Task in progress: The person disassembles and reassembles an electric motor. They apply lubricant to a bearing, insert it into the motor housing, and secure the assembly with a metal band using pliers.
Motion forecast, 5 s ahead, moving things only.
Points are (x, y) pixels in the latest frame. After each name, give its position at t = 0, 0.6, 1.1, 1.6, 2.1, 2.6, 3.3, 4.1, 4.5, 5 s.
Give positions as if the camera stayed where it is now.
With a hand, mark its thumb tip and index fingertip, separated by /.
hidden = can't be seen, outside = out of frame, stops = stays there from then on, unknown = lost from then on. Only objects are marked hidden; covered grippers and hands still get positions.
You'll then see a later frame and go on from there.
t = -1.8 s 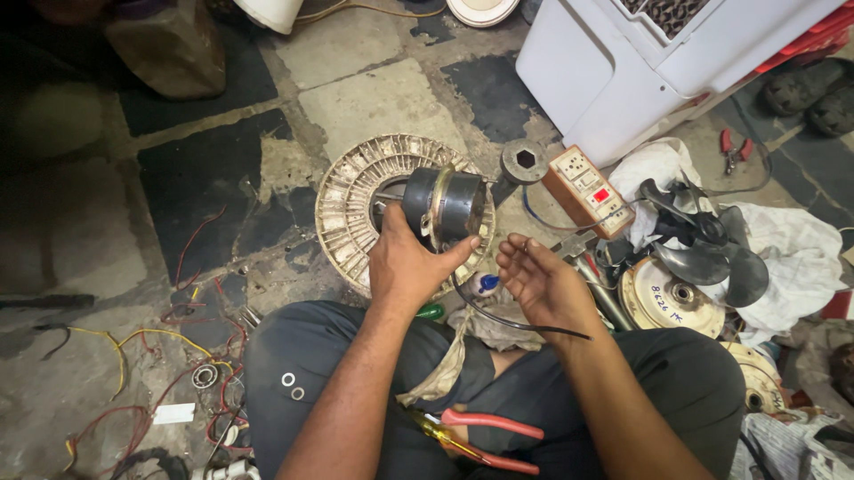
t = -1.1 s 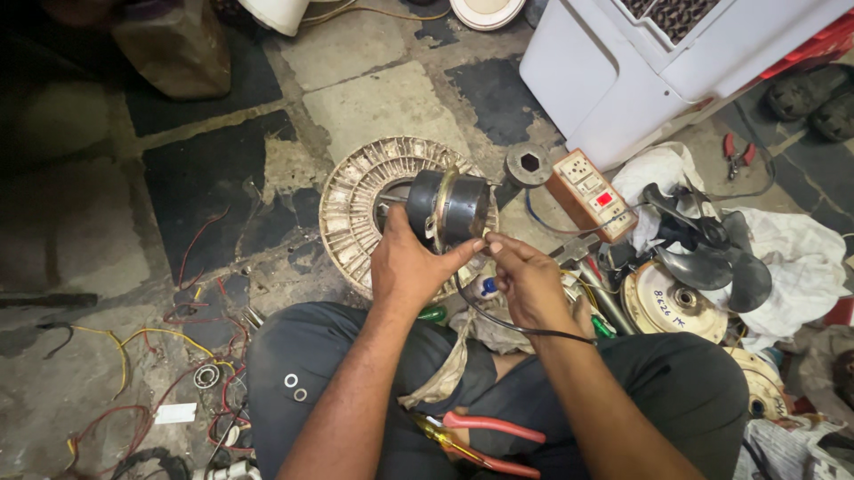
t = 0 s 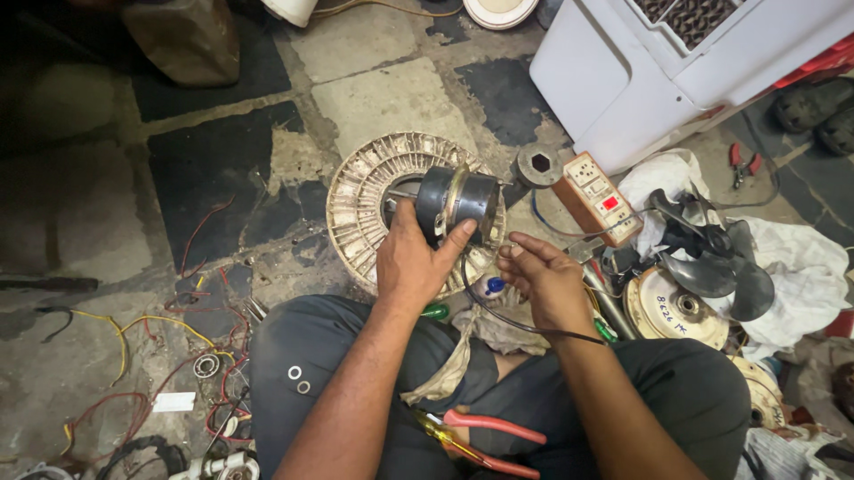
right hand: (518, 250)/(513, 239) (501, 258)/(502, 241) (502, 252)/(499, 249) (503, 243)/(497, 252) (499, 257)/(501, 249) (498, 255)/(499, 245) (504, 237)/(495, 252) (498, 240)/(506, 219) (500, 238)/(500, 220) (503, 259)/(506, 214)

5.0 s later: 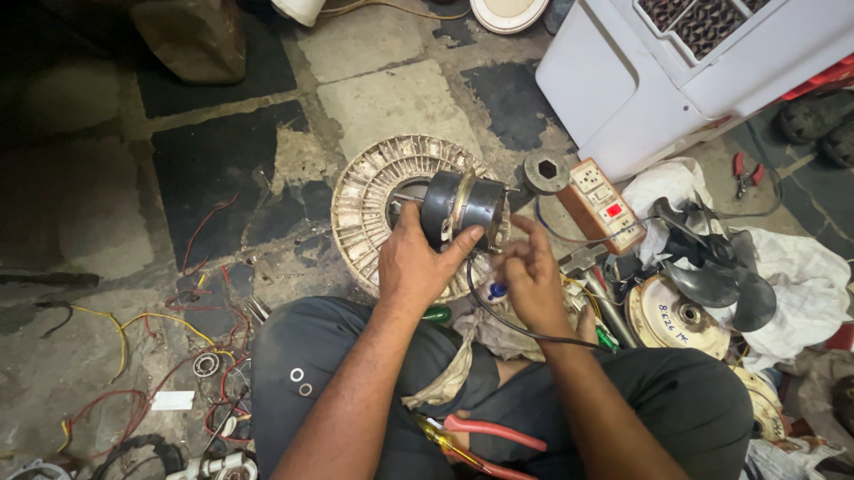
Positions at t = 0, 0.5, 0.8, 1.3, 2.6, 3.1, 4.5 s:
left hand: (480, 233)/(427, 212) (480, 232)/(426, 211) (480, 232)/(427, 210) (488, 236)/(427, 203) (499, 247)/(434, 194) (496, 245)/(431, 196) (478, 247)/(430, 194)
right hand: (509, 262)/(512, 217) (505, 261)/(512, 225) (508, 249)/(500, 262) (510, 264)/(503, 254) (502, 242)/(497, 256) (504, 238)/(494, 255) (563, 191)/(534, 187)

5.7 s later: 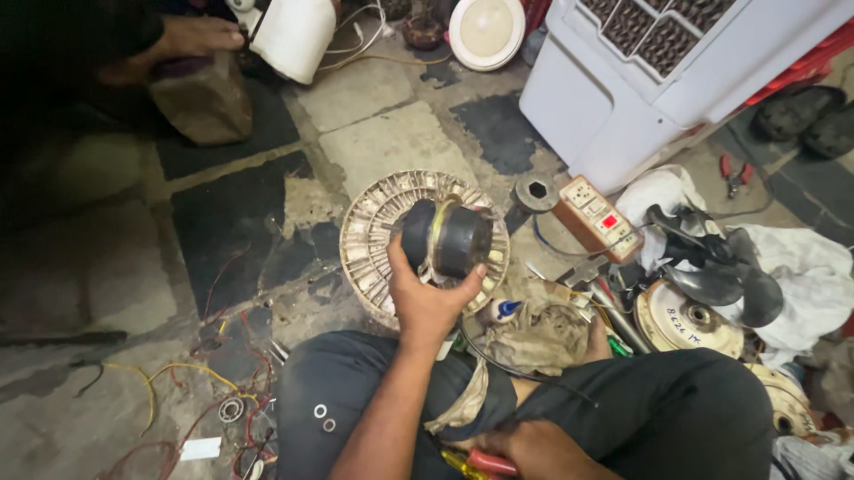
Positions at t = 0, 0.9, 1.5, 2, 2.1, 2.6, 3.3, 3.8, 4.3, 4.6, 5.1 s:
black electric motor with cable: (446, 239) (457, 240) (469, 252) (468, 245) (461, 246) (465, 255) (467, 252) (469, 254) (498, 263) stops
large red-handled pliers: (488, 457) (615, 342) (556, 284) (591, 362) (573, 425) (524, 463) stops
left hand: (480, 266)/(411, 226) (455, 263)/(432, 224) (478, 274)/(452, 230) (490, 277)/(436, 224) (487, 275)/(428, 224) (495, 288)/(431, 232) (498, 280)/(432, 233) (501, 279)/(434, 231) (444, 240)/(431, 219) (448, 228)/(452, 221) (448, 229)/(449, 223)
right hand: (502, 462)/(487, 445) (590, 376)/(606, 331) (549, 313)/(568, 271) (572, 383)/(584, 343) (559, 434)/(567, 396) (545, 276)/(548, 263) (522, 251)/(524, 263) (502, 292)/(498, 300) (514, 299)/(504, 315) (506, 301)/(500, 318) (502, 301)/(499, 313)

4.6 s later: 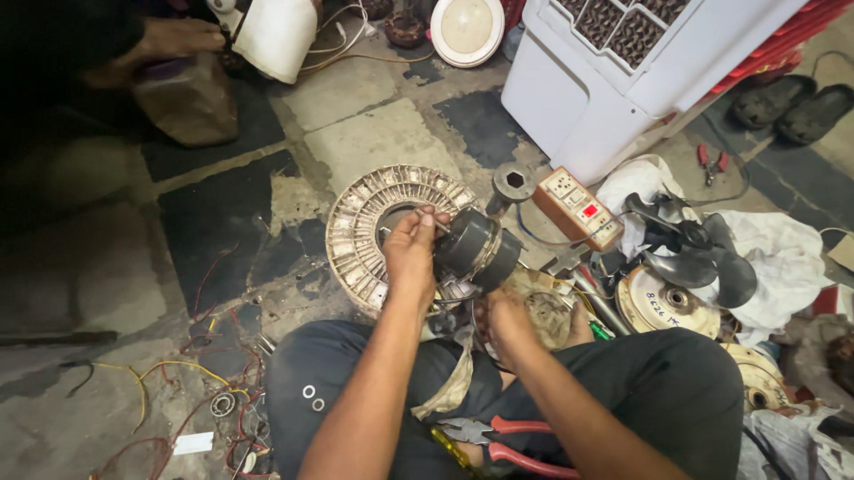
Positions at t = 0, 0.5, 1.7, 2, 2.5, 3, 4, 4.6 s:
black electric motor with cable: (476, 248) (478, 248) (483, 247) (509, 256) (510, 259) (485, 254) (477, 265) (486, 270)
large red-handled pliers: (508, 439) (508, 439) (537, 424) (646, 328) (591, 304) (574, 279) (504, 323) (521, 440)
left hand: (430, 216)/(433, 209) (429, 216)/(430, 210) (491, 253)/(446, 225) (537, 289)/(483, 216) (534, 301)/(493, 207) (502, 292)/(464, 204) (477, 303)/(432, 227) (492, 274)/(506, 254)
right hand: (488, 285)/(483, 302) (485, 286)/(482, 297) (556, 453)/(535, 409) (624, 367)/(644, 315) (585, 335)/(599, 298) (550, 296)/(552, 276) (513, 359)/(502, 294) (540, 474)/(509, 413)

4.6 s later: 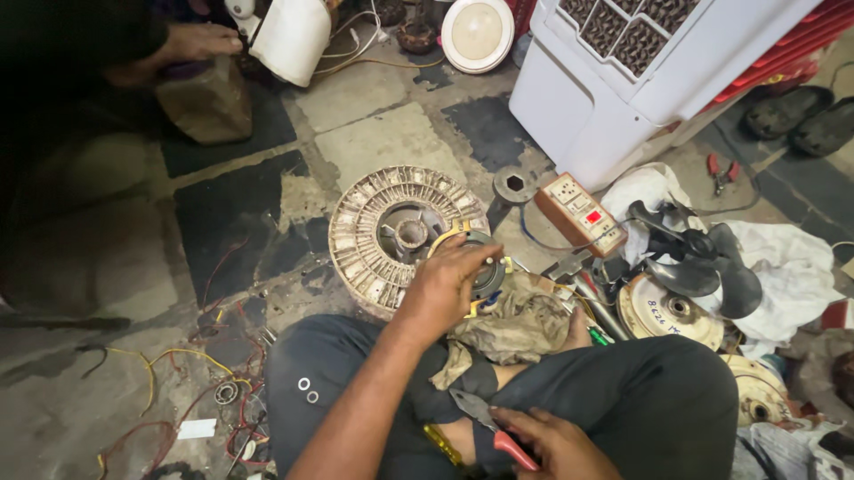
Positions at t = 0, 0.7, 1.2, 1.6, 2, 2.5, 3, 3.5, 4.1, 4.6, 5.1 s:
black electric motor with cable: (472, 264) (477, 262) (474, 256) (472, 259) (476, 255) (400, 235) (441, 244) (462, 246) (455, 249) (455, 248) (435, 239)
left hand: (479, 269)/(492, 248) (492, 265)/(490, 253) (485, 247)/(487, 241) (478, 264)/(484, 244) (493, 247)/(467, 218) (351, 212)/(378, 202) (397, 211)/(419, 210) (417, 214)/(394, 205) (445, 231)/(413, 198) (432, 218)/(429, 203) (402, 209)/(410, 211)
right hand: (524, 472)/(496, 410) (470, 310)/(503, 230) (467, 302)/(491, 224) (471, 298)/(490, 221) (472, 292)/(489, 220) (478, 242)/(480, 220) (486, 216)/(483, 245) (506, 223)/(489, 240) (499, 222)/(486, 241) (495, 217)/(491, 244) (466, 210)/(470, 225)

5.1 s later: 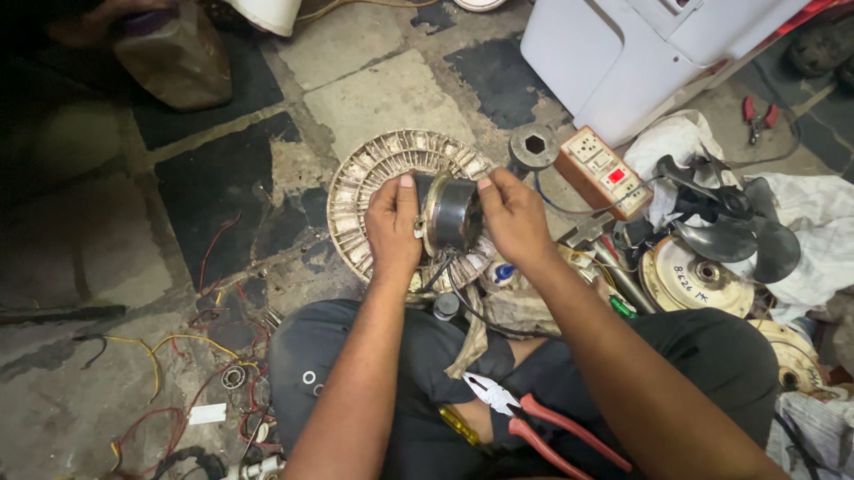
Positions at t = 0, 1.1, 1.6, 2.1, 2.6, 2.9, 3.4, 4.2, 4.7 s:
large red-handled pliers: (532, 420) (532, 420) (528, 432) (611, 312) (553, 249) (553, 256) (552, 253) (551, 251) (560, 244)
left hand: (406, 180)/(416, 181) (424, 207)/(393, 187) (428, 197)/(400, 191) (438, 191)/(410, 183) (438, 189)/(404, 178) (438, 188)/(406, 179) (437, 185)/(402, 175) (437, 188)/(405, 179) (438, 185)/(405, 172)
right hand: (480, 179)/(484, 195) (468, 243)/(470, 246) (547, 474)/(539, 423) (629, 365)/(592, 309) (598, 282)/(557, 243) (594, 297)/(554, 255) (592, 289)/(548, 246) (587, 287)/(559, 255) (599, 274)/(554, 236)

